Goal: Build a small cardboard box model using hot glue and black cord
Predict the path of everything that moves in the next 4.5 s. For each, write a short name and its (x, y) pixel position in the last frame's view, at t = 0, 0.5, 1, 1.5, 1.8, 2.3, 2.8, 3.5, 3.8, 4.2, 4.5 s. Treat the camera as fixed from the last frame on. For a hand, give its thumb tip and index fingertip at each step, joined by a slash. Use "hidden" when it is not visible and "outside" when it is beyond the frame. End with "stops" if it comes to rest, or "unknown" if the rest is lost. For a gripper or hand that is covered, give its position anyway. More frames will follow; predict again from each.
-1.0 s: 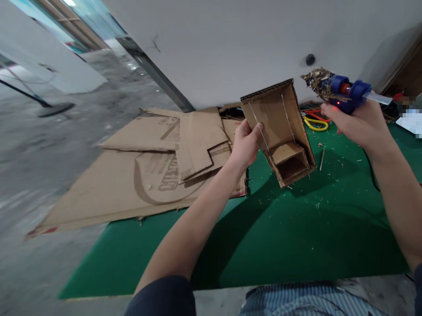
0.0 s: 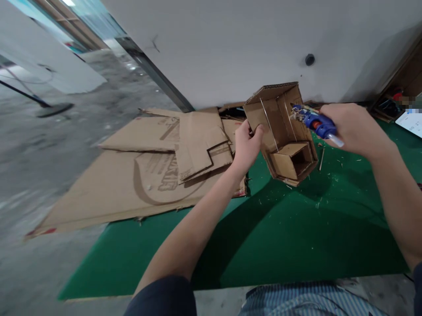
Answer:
small cardboard box model: (282, 133) (287, 137) (288, 137) (287, 137) (285, 136) (283, 135) (293, 143) (294, 145) (291, 143) stops
blue hot glue gun: (316, 122) (312, 120) (313, 120) (312, 120) (314, 119) (319, 119) (308, 124) (305, 127) stops
left hand: (263, 126)/(264, 125) (267, 128)/(267, 130) (268, 129)/(267, 130) (267, 128)/(267, 130) (267, 127)/(267, 127) (263, 127)/(263, 128) (272, 134)/(273, 136) (274, 133)/(275, 134) (270, 132)/(273, 130) (269, 132)/(272, 128) (268, 131)/(271, 127)
right hand: (322, 132)/(324, 129) (319, 127)/(321, 122) (318, 126)/(321, 123) (320, 127)/(320, 124) (319, 125)/(320, 120) (323, 124)/(323, 119) (316, 128)/(316, 118) (317, 128)/(314, 120) (320, 125)/(314, 120) (317, 126)/(314, 122) (315, 130)/(312, 119)

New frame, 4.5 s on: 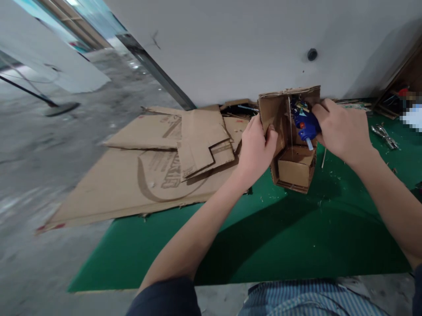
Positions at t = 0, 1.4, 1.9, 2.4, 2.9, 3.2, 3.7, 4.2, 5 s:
small cardboard box model: (290, 140) (294, 143) (292, 140) (296, 142) (300, 144) (300, 144) (300, 144) (292, 138) (297, 142)
blue hot glue gun: (305, 121) (301, 130) (315, 123) (312, 129) (305, 131) (305, 131) (302, 132) (328, 120) (309, 125)
left hand: (269, 128)/(272, 124) (270, 128)/(271, 130) (269, 126)/(268, 131) (272, 132)/(275, 134) (276, 136)/(277, 136) (276, 136)/(277, 136) (277, 137)/(280, 136) (270, 130)/(272, 132) (273, 134)/(274, 133)
right hand: (317, 127)/(313, 115) (317, 126)/(309, 121) (325, 121)/(324, 118) (321, 127)/(322, 124) (313, 132)/(316, 125) (315, 130)/(318, 126) (312, 129)/(312, 126) (329, 114)/(323, 114) (319, 130)/(318, 117)

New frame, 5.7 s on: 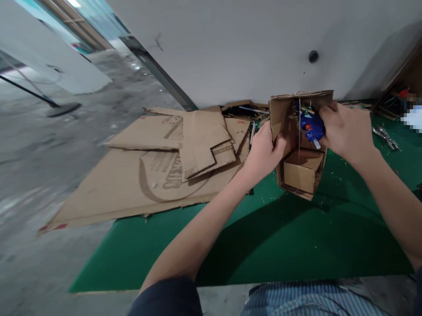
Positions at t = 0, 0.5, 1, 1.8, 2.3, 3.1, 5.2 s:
small cardboard box model: (300, 144) (291, 136) (292, 136) (290, 135) (285, 127) (290, 130) (283, 120)
blue hot glue gun: (311, 125) (325, 118) (321, 117) (330, 110) (347, 109) (343, 140) (349, 142)
left hand: (278, 136)/(279, 135) (270, 133)/(272, 132) (271, 133)/(273, 133) (269, 132)/(272, 129) (268, 123)/(266, 120) (298, 112)/(287, 94) unknown
right hand: (319, 130)/(321, 118) (331, 123)/(336, 117) (331, 124)/(333, 117) (336, 118)/(340, 112) (346, 117)/(353, 109) (345, 150)/(350, 138) (324, 154)/(321, 146)

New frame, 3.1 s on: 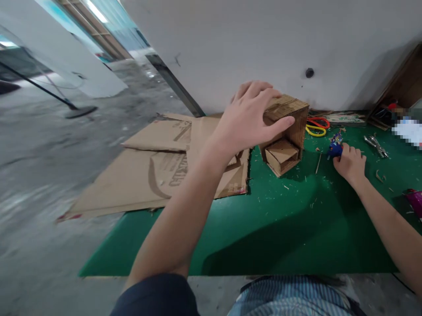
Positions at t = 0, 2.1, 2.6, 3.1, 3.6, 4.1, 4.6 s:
small cardboard box model: (285, 136) (280, 128) stops
bundle of black cord: hidden hidden (214, 91) (228, 99) (272, 126) (275, 105) (287, 120)
right hand: (338, 156)/(343, 146) (317, 160)/(315, 152) (317, 160)/(315, 152) (319, 157)/(314, 149) (259, 158)/(265, 126) (295, 126)/(295, 108) (287, 133)/(292, 111)

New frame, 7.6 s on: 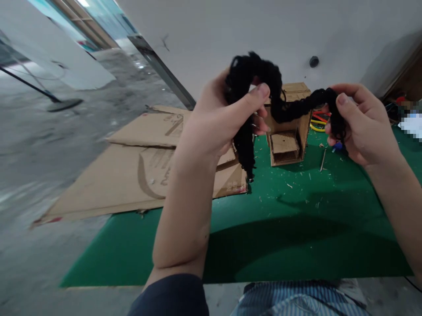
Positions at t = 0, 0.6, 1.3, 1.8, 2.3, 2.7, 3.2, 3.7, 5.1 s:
bundle of black cord: (264, 83) (289, 113) (285, 105) (289, 148) (300, 141) (302, 132) (291, 143) (314, 144) (294, 131)
left hand: (273, 86)/(260, 89) (269, 129)/(264, 120) (278, 104)/(261, 106) (303, 122)/(283, 131) (295, 117)/(290, 117) (291, 123)/(297, 118) (274, 143)/(282, 139) (304, 149)/(306, 142) (291, 134)/(294, 125)
right hand: (332, 96)/(328, 92) (367, 84)/(374, 62) (364, 103)/(357, 97) (298, 142)/(290, 124) (303, 134)/(301, 127) (305, 122)/(304, 110) (316, 146)/(307, 132) (314, 132)/(307, 118) (326, 134)/(310, 138)

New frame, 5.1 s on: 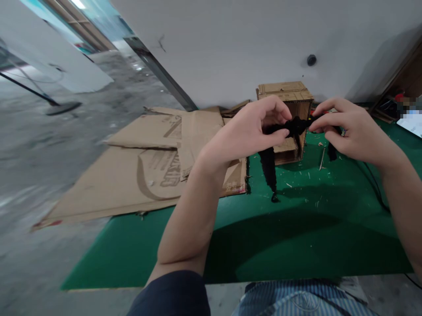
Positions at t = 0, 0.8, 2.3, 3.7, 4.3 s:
bundle of black cord: (291, 130) (303, 129) (304, 138) (327, 132) (302, 126)
left hand: (288, 133)/(291, 124) (298, 138)/(308, 125) (306, 115)/(289, 135) (321, 147)/(307, 146) (299, 120)/(302, 115)
right hand: (323, 132)/(308, 136) (317, 129)/(318, 121) (305, 121)/(310, 125) (380, 59)/(363, 89) (309, 138)/(298, 112)

